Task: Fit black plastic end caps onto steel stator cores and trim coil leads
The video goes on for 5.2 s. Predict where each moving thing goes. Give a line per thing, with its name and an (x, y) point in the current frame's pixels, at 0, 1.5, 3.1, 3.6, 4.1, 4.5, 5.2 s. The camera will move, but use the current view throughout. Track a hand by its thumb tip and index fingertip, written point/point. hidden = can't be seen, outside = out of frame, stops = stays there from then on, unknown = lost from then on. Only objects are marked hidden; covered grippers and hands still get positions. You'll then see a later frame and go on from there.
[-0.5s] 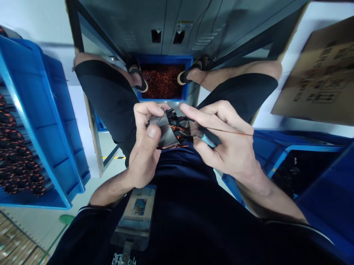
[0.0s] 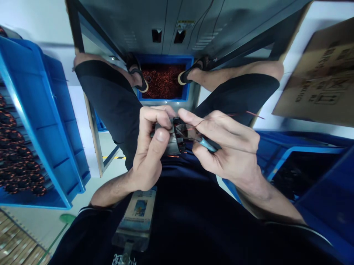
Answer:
copper-wound steel stator: (173, 136) (149, 135) outside outside stops
copper-wound steel stator: hidden hidden outside outside (184, 110) (163, 112) (161, 110)
teal-handled wire cutters: (200, 138) (176, 135) hidden (173, 139) hidden hidden (240, 90)
left hand: (166, 130)/(167, 128) (163, 139)/(150, 124) outside unknown
right hand: (196, 136)/(175, 116) (154, 155)/(171, 148) unknown

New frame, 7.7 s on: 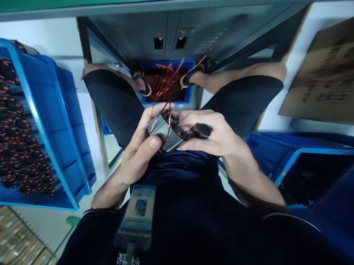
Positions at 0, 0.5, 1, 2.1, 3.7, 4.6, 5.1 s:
copper-wound steel stator: (165, 132) (161, 128) (156, 128) (162, 134) (162, 130) (80, 134) (39, 109)
teal-handled wire cutters: (198, 131) (222, 103) (204, 140) (197, 143) (190, 128) (174, 146) hidden
left hand: (151, 146)/(166, 102) (174, 148)/(163, 105) (161, 144)/(163, 106) (158, 142)/(167, 114) (153, 123)/(156, 116) (100, 148)/(52, 115) (46, 111)/(38, 95)
right hand: (176, 150)/(182, 139) (176, 118)/(178, 125) (200, 143)/(181, 124) (196, 141)/(172, 123) (184, 133)/(167, 116) (157, 147)/(146, 141) unknown

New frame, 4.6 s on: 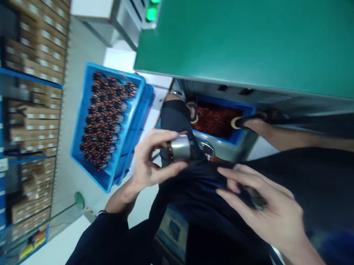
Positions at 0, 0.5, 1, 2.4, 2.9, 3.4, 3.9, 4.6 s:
copper-wound steel stator: (178, 149) (129, 111) (133, 102) hidden hidden hidden hidden hidden
teal-handled wire cutters: (253, 196) hidden hidden outside stops
left hand: (182, 164)/(172, 132) (132, 114)/(133, 103) (136, 107)/(132, 100) unknown

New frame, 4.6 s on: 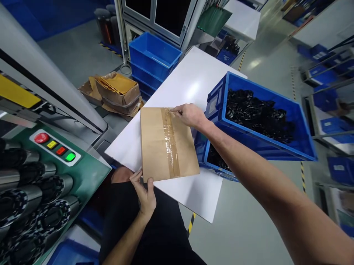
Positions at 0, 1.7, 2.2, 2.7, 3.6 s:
cardboard box: (169, 144) (169, 154) (167, 161) (174, 190) (175, 177)
wooden-handled blade tool: (175, 111) (180, 169) (178, 170) (177, 170) (201, 154)
left hand: (149, 177)/(142, 172) (174, 150)/(155, 132) (164, 139)/(151, 132) (143, 131)/(140, 119) (173, 149)/(171, 144)
right hand: (176, 111)/(172, 111) (176, 175)/(178, 169) (172, 169)/(173, 169) (169, 175)/(166, 164) (202, 157)/(192, 153)

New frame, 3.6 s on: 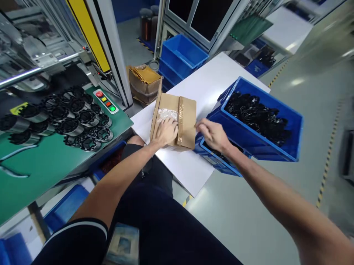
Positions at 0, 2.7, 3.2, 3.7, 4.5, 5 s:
cardboard box: (175, 121) hidden hidden hidden (193, 117) (181, 115)

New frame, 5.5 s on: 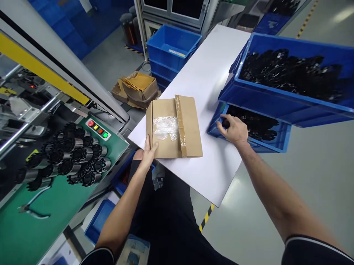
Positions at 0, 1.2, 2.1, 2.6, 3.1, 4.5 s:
cardboard box: (173, 128) (167, 133) (165, 132) (168, 126) (168, 137) (172, 127)
clear plastic wrapping: (165, 127) (165, 127) (165, 127) (165, 127) (165, 127) (173, 120)
left hand: (157, 139)/(152, 133) (146, 125)/(143, 124) (165, 137)/(164, 129) (163, 131)/(154, 125) (170, 172)/(168, 162) (169, 151)/(161, 127)
right hand: (218, 121)/(221, 116) (205, 145)/(207, 139) (177, 140)/(184, 135) (190, 134)/(193, 129) (195, 111)/(197, 105) (182, 94)/(186, 93)

